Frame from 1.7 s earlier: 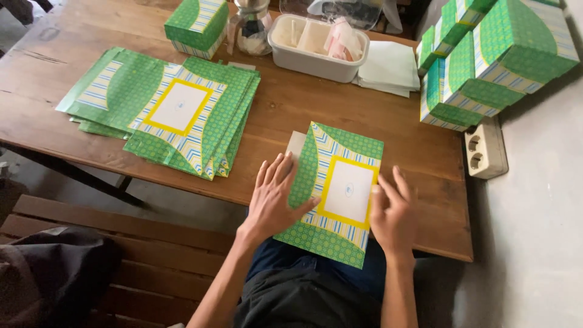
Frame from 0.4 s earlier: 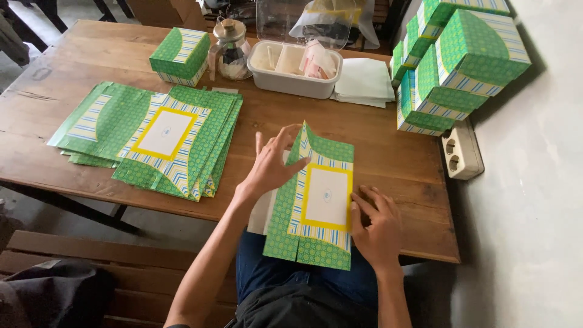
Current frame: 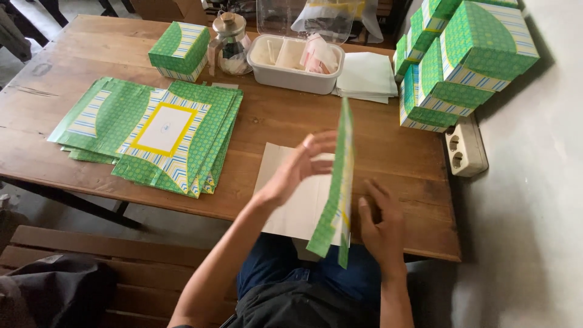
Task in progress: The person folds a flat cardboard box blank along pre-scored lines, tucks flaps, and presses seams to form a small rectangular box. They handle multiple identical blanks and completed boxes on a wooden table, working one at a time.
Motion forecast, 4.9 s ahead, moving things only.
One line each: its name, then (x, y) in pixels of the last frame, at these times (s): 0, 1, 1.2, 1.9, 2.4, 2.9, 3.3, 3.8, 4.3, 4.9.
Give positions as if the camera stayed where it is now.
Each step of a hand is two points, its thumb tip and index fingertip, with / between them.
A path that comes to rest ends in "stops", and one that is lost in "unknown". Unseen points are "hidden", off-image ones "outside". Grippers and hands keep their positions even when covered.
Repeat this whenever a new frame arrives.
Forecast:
green patterned cardboard box blank: (319, 191) (342, 204) (335, 201) (351, 197) (372, 198) (377, 199) (380, 203) (377, 204) stops
left hand: (309, 139)/(336, 130) (273, 232)/(246, 189) (270, 225)/(248, 189) (302, 229)/(284, 178) (348, 246)/(344, 189) (364, 256)/(366, 204) (364, 266)/(366, 221) (332, 206)/(334, 178) (325, 197)/(330, 177) (323, 170)/(325, 162)
right hand: (366, 200)/(364, 180) (498, 257)/(486, 224) (440, 234)/(439, 213) (315, 211)/(316, 185) (324, 226)/(321, 206) (410, 209)/(398, 183) (381, 207)/(385, 180) (355, 207)/(349, 191) stops

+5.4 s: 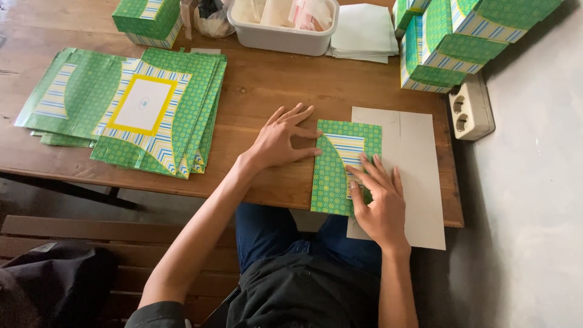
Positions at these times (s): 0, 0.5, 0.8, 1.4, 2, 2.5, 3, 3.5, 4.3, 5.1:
left hand: (322, 154)/(321, 136) (316, 196)/(321, 136) (315, 199)/(320, 134) (312, 196)/(320, 132) (314, 198)/(317, 117) (313, 198)/(320, 133) (312, 198)/(321, 128) (311, 199)/(321, 126) (315, 200)/(316, 119) (313, 201)/(321, 127)
right hand: (352, 183)/(346, 167) (351, 184)/(346, 167) (345, 188)/(341, 169) (313, 184)/(312, 167) (312, 153)/(315, 138) (319, 197)/(316, 173) (316, 211)/(312, 184) (310, 181)/(309, 164) (307, 157)/(318, 132) (313, 206)/(311, 185)

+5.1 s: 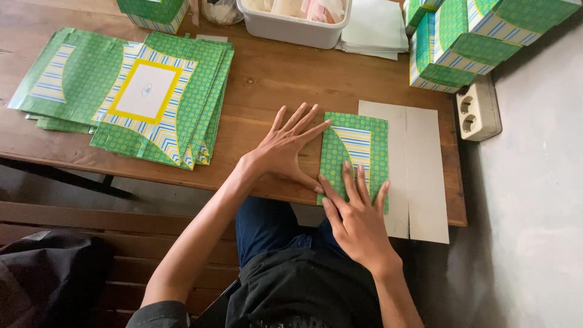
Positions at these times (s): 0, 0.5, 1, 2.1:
left hand: (321, 196)/(331, 122) (320, 194)/(326, 111) stops
right hand: (321, 201)/(318, 179) (317, 164)/(315, 146) (313, 139)/(321, 119) (367, 167)/(385, 159)

